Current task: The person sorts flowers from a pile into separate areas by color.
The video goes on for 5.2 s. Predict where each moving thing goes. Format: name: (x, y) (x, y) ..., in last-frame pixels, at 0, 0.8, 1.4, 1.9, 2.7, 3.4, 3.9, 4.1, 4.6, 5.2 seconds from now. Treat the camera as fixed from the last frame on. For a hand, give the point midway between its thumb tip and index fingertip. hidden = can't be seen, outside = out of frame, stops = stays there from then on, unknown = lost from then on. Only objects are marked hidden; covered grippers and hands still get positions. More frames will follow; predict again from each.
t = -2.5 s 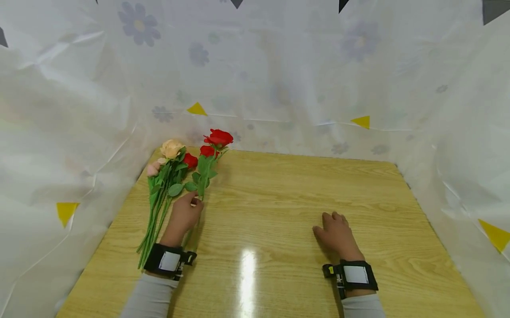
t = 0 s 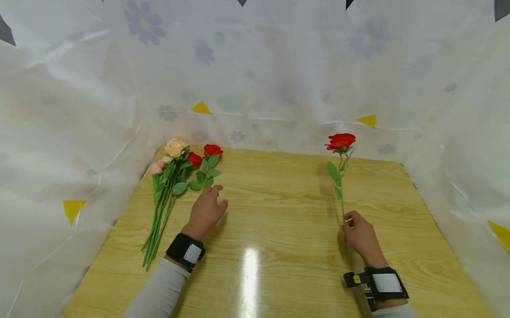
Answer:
red rose: (340, 185) (412, 206) (408, 212) stops
peach rose: (170, 178) (170, 178) (170, 178) (169, 179) (167, 179) (181, 168) (198, 162) (205, 161) (230, 161) (248, 165)
left hand: (227, 194) (183, 193) (162, 200) (163, 201) (163, 193) (182, 177) (201, 173) (209, 172) (234, 175) (254, 180)
right hand: (347, 220) (428, 241) (426, 243) (423, 243) (422, 243) (416, 227) (374, 206) (357, 202) (313, 200) (265, 217)

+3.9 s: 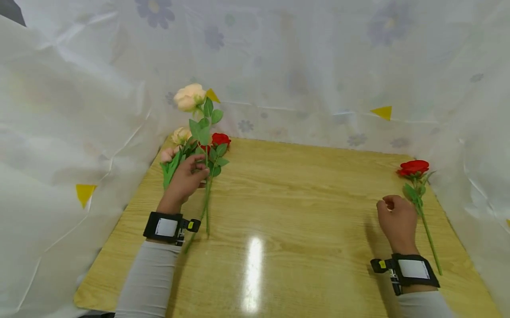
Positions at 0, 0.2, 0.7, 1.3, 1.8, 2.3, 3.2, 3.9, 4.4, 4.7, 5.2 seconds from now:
peach rose: (206, 152) (214, 151) (239, 152) (257, 156) (267, 160) (278, 165) (353, 182) (383, 198) stops
left hand: (210, 163) (217, 162) (242, 166) (263, 172) (272, 176) (277, 178) (199, 173) (168, 190) (163, 201) (160, 200) (173, 181)
right hand: (385, 201) (367, 196) (321, 193) (273, 208) (272, 210) (277, 212) (361, 224) (395, 235) (389, 232) (389, 231) (393, 227)

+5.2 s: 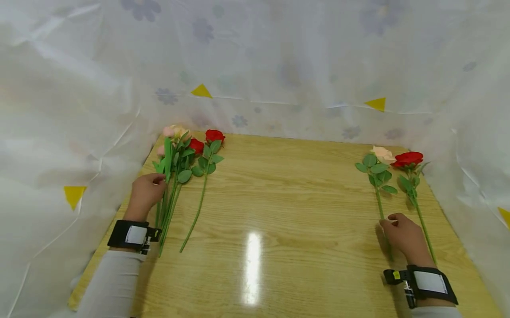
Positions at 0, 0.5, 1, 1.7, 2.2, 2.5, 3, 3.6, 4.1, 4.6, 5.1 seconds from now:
pink tulip: (167, 171) (208, 171) (244, 170) (264, 168) (277, 170) (297, 171) (329, 176) (336, 182) (331, 183) stops
left hand: (167, 180) (210, 177) (249, 179) (268, 181) (266, 180) (248, 185) (212, 177) (193, 179) (191, 182) (206, 185) (205, 185)
right hand: (388, 219) (356, 200) (301, 197) (267, 209) (280, 208) (299, 206) (335, 203) (345, 207) (339, 208) stops

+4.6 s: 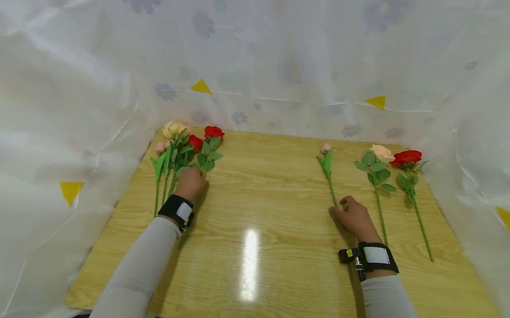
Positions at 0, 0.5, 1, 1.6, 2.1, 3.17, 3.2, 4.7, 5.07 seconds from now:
red rose: (204, 175) (207, 173) (215, 163) (232, 163) (257, 161) (293, 162) (297, 162) (431, 192) (421, 192)
left hand: (205, 183) (204, 182) (218, 166) (235, 160) (262, 167) (266, 175) (265, 176) (180, 183) (178, 187)
right hand: (338, 205) (338, 205) (340, 203) (322, 192) (274, 199) (296, 201) (300, 200) (441, 228) (434, 231)

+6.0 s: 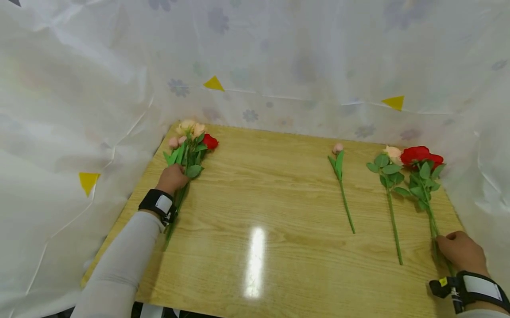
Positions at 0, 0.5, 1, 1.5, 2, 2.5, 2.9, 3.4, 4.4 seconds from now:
peach rose: (183, 162) (179, 166) (180, 162) (202, 151) (236, 147) (257, 159) (268, 164) (270, 166) (328, 167)
left hand: (184, 178) (181, 164) (181, 163) (205, 156) (238, 157) (260, 170) (272, 176) (275, 179) (237, 173)
right hand: (448, 241) (448, 241) (453, 238) (433, 212) (358, 190) (286, 206) (274, 210) (276, 213) (330, 207)

